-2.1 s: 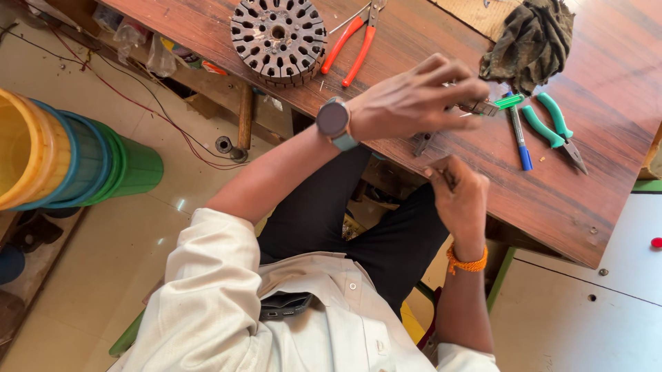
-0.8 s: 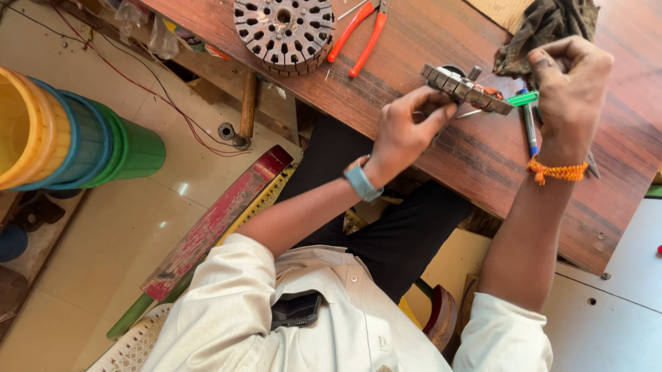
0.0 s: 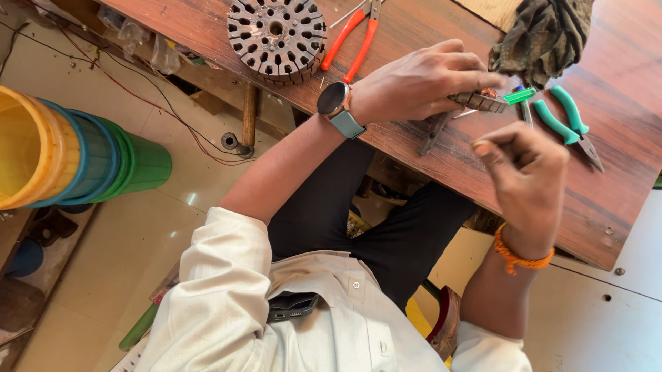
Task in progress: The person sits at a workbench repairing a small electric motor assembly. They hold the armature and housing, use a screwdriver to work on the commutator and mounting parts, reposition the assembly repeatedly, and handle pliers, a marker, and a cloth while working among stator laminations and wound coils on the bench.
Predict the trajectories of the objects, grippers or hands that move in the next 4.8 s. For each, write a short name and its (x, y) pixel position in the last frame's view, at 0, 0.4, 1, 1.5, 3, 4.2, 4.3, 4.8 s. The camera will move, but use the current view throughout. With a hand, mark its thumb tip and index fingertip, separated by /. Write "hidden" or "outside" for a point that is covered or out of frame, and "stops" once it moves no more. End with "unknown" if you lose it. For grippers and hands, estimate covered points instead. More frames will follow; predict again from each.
fan motor stator with shaft and copper coils: (472, 99) (447, 3) outside outside outside outside outside outside
left hand: (461, 109)/(509, 73) (421, 3)/outside outside outside outside outside outside outside
right hand: (476, 143)/(480, 147) (418, 83)/(414, 80) outside outside outside outside outside outside

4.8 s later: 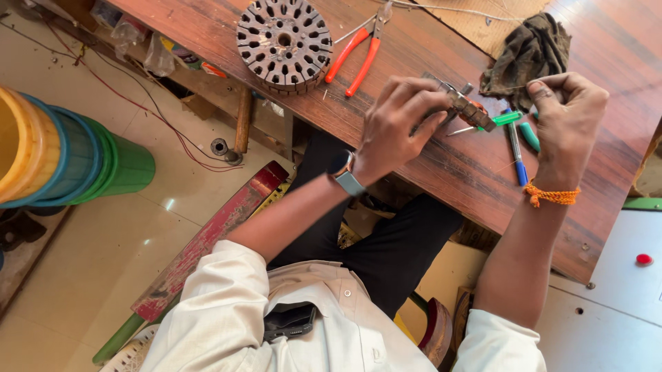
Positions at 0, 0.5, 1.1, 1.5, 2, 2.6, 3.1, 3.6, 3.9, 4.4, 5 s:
fan motor stator with shaft and copper coils: (460, 105) (471, 117) (450, 117) (449, 112) (429, 120) (434, 127) (444, 139) (444, 136) (426, 128) (430, 128) (440, 152)
left hand: (446, 112)/(450, 89) (467, 109)/(525, 74) (446, 126)/(483, 102) (433, 139)/(439, 137) (420, 140)/(423, 138) (423, 134)/(422, 127) (433, 121)/(478, 108) (433, 129)/(469, 129) (405, 158)/(414, 154) (414, 138)/(418, 138) (429, 155)/(452, 143)
right hand: (532, 82)/(533, 83) (511, 140)/(509, 147) (425, 168)/(429, 171) (410, 177)/(407, 174) (449, 117)/(448, 117) (487, 111)/(487, 110) (506, 143)/(506, 147) (420, 173)/(421, 173) (416, 188)/(418, 187) (452, 110)/(454, 110) (507, 124)/(507, 126)

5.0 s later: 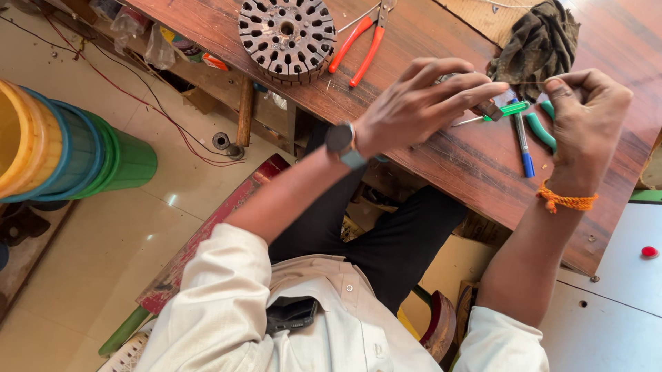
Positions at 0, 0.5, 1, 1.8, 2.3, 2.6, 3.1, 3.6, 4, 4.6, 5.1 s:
fan motor stator with shaft and copper coils: (478, 104) (474, 100) (476, 103) (463, 98) (483, 117) (476, 111) (473, 103) (454, 95) (462, 94) (483, 118) (472, 109)
left hand: (461, 112)/(498, 89) (466, 98)/(529, 55) (435, 137)/(430, 132) (444, 104)/(448, 107) (472, 112)/(520, 89) (462, 106)/(528, 67) (438, 125)/(443, 125) (432, 129)/(433, 121) (439, 109)/(443, 106) (481, 111)/(534, 85) (475, 121)/(503, 89)
right hand: (548, 82)/(548, 83) (497, 128)/(500, 129) (438, 172)/(441, 172) (499, 74)/(499, 72) (572, 102)/(570, 110) (510, 131)/(512, 132) (425, 168)/(427, 169) (481, 87)/(484, 88) (499, 71)/(500, 68) (598, 122)/(597, 132) (450, 160)/(452, 161)

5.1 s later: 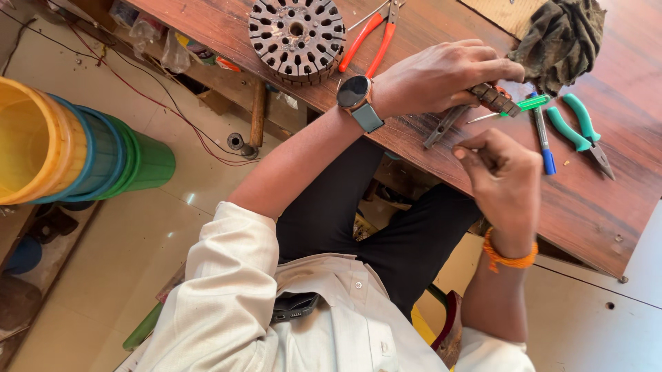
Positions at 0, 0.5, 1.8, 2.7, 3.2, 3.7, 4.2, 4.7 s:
fan motor stator with shaft and copper coils: (486, 96) (483, 99) (480, 101) (470, 99) (474, 113) (476, 113) (477, 112) (446, 97)
left hand: (489, 108)/(519, 73) (474, 114)/(513, 77) (438, 142)/(445, 138) (455, 120)/(457, 117) (470, 115)/(518, 92) (455, 137)/(478, 114) (450, 122)/(472, 123) (425, 147)/(446, 142)
right hand: (463, 149)/(465, 150) (495, 171)/(494, 170) (424, 196)/(419, 186) (527, 75)/(527, 74) (594, 128)/(593, 135) (460, 176)/(461, 170) (421, 185)/(424, 181) (446, 164)/(443, 156)

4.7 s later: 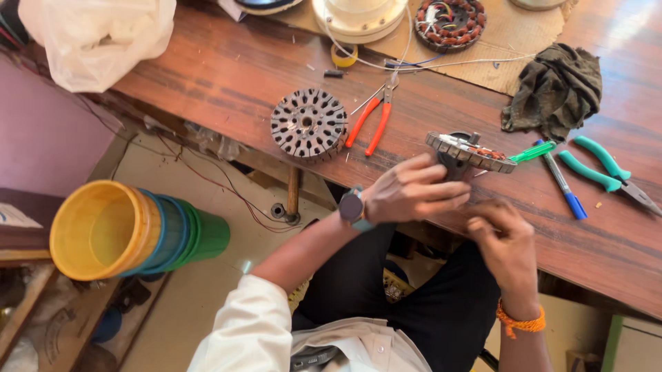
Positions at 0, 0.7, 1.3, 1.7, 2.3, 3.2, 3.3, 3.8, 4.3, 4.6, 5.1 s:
fan motor stator with shaft and copper coils: (470, 153) (470, 153) (470, 153) (527, 125) (564, 132) (569, 134) (574, 133) (552, 125) (572, 124) (599, 134) (590, 132)
left hand: (444, 200)/(465, 193) (492, 193)/(531, 184) (556, 158)/(552, 146) (552, 155)/(549, 155) (605, 161)/(649, 138) (572, 164)/(581, 163) (570, 177)/(578, 173) (570, 148)/(570, 140) (591, 130)/(585, 120) (624, 124)/outside (594, 125)/(649, 106)
right hand: (470, 216)/(467, 208) (537, 146)/(532, 146) (608, 157)/(612, 151) (609, 111)/(610, 109) outside (568, 202)/(576, 198) (581, 209)/(587, 204) (625, 97)/(633, 105) outside outside (580, 180)/(590, 180)

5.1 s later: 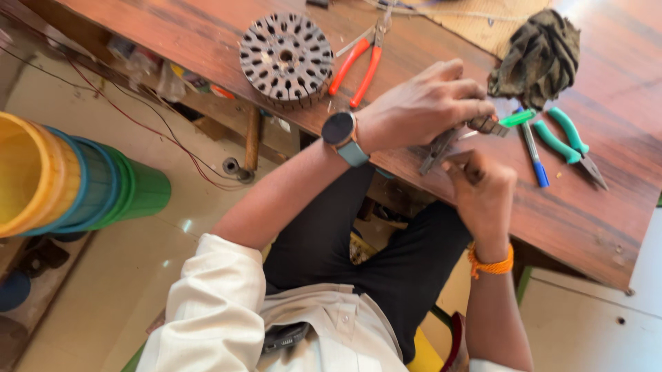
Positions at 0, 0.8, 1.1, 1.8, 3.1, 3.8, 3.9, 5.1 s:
fan motor stator with shaft and copper coils: (478, 123) (482, 99) (482, 99) (482, 99) (482, 99) (482, 99) (482, 99) (528, 121)
left hand: (457, 120)/(491, 110) outside outside outside/(556, 18) outside outside outside (567, 125)/(594, 101)
right hand: (448, 165)/(455, 166) (477, 150)/(482, 148) (494, 115)/(486, 128) (520, 132)/(513, 144) outside (584, 140)/(595, 113) (585, 139)/(597, 113) (626, 159)/(613, 155)

